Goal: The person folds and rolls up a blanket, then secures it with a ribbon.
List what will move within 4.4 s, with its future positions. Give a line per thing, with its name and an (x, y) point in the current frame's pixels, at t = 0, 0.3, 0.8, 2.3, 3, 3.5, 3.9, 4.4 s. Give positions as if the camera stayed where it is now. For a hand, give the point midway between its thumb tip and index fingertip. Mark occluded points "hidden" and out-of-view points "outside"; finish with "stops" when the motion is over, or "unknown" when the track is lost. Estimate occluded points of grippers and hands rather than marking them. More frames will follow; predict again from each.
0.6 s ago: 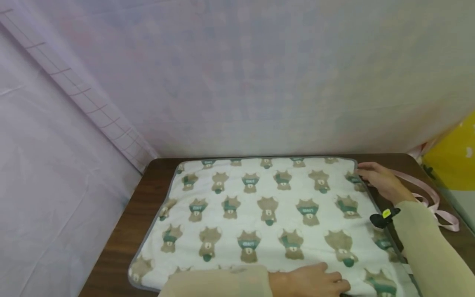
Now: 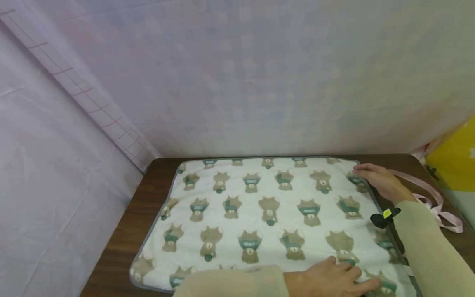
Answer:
white bear-print blanket: (270, 223) (270, 223) (270, 223) (271, 221) (264, 214) (249, 214) (238, 218) hidden
left hand: (374, 295) (376, 296) outside (387, 287) (342, 230) (298, 216) (284, 217) unknown
right hand: (357, 169) (357, 168) (358, 169) (363, 158) (366, 136) (345, 129) (325, 136) unknown

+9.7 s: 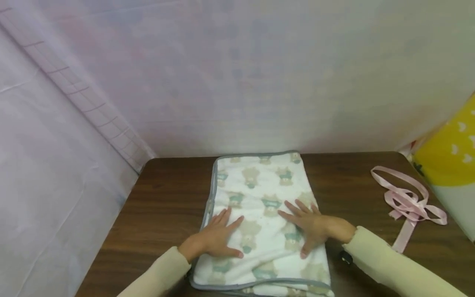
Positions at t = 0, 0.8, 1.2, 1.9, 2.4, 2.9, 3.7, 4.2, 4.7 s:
left hand: (250, 231) (251, 250) (256, 269) unknown
right hand: (294, 230) (310, 243) (319, 274) (330, 272) (317, 281) (311, 285) (303, 280) (274, 283) (260, 290)

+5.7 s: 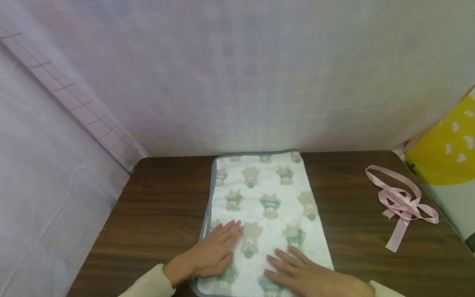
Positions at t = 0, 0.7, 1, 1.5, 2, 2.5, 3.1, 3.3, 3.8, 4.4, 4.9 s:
white bear-print blanket: (262, 221) (262, 223) (262, 222) (262, 221) (262, 222) (262, 221) (262, 218) (261, 218) (263, 230) (261, 219) (261, 210)
left hand: (244, 236) (249, 276) (253, 283) (264, 279) (252, 272) (238, 270) (235, 264) (234, 264) (231, 274) (228, 217) (226, 184)
right hand: (280, 284) (296, 286) (296, 279) (299, 270) (299, 282) (298, 282) (305, 276) (308, 277) (319, 285) (323, 222) (323, 192)

